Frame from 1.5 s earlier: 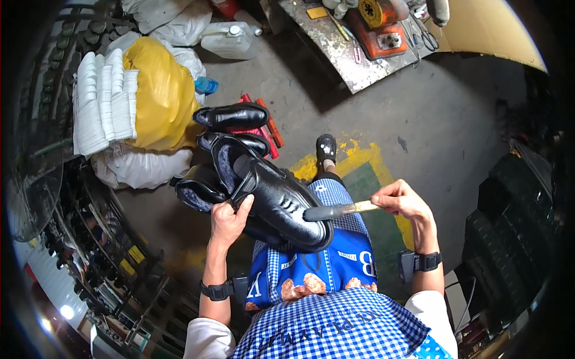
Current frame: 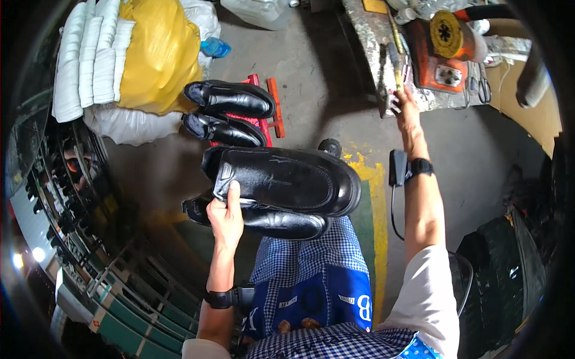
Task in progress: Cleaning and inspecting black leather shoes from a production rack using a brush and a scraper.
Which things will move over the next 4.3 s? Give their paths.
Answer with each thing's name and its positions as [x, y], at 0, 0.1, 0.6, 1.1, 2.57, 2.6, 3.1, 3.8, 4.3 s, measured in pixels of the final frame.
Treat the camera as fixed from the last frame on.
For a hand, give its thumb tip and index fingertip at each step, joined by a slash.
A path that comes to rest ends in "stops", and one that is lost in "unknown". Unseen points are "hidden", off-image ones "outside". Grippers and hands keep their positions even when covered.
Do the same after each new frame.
black leather shoe: [283, 181] [296, 173] [302, 176] [328, 158] [285, 181] [285, 182] [286, 180] [275, 181] [275, 179]
black leather shoe: [262, 222] [275, 215] [251, 196] [259, 205] [266, 221] [266, 221] [285, 222] [285, 223] [285, 215]
left hand: [235, 184]/[240, 185] [250, 177]/[253, 180] [281, 178]/[276, 176] [214, 199]/[235, 206] [283, 206]/[292, 224] [284, 207]/[293, 226] [276, 201]/[287, 225] [269, 207]/[283, 222] [280, 203]/[291, 214]
right hand: [399, 89]/[400, 84] [412, 85]/[424, 81] [345, 198]/[344, 164] [371, 195]/[362, 175] [306, 227]/[300, 235] [303, 228]/[297, 238] [296, 242]/[296, 251] [301, 219]/[303, 214] [297, 205]/[295, 210]

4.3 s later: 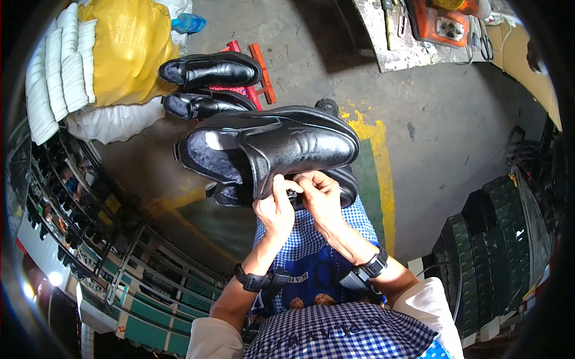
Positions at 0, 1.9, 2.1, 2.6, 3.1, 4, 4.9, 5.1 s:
black leather shoe: [270, 151] [286, 150] [283, 152] [264, 165] [255, 175] [234, 148] [242, 139] [244, 142]
black leather shoe: [286, 190] [305, 204] [304, 207] [292, 216] [285, 220] [274, 176] [277, 182] [280, 183]
wooden-handled brush: [388, 21] [388, 21] [388, 21] [388, 21] [388, 21] [388, 15] [339, 160] [321, 162]
left hand: [279, 178]/[293, 189] [278, 177]/[304, 195] [272, 180]/[298, 198] [252, 193]/[281, 207] [245, 201]/[272, 213] [216, 178]/[246, 187] [229, 168]/[255, 178] [233, 171]/[257, 180]
right hand: [299, 177]/[297, 183] [336, 198]/[334, 173] [336, 199]/[334, 178] [322, 202]/[322, 173] [309, 208]/[311, 177] [386, 36]/[403, 34] [379, 169]/[380, 164] [365, 174]/[366, 167]

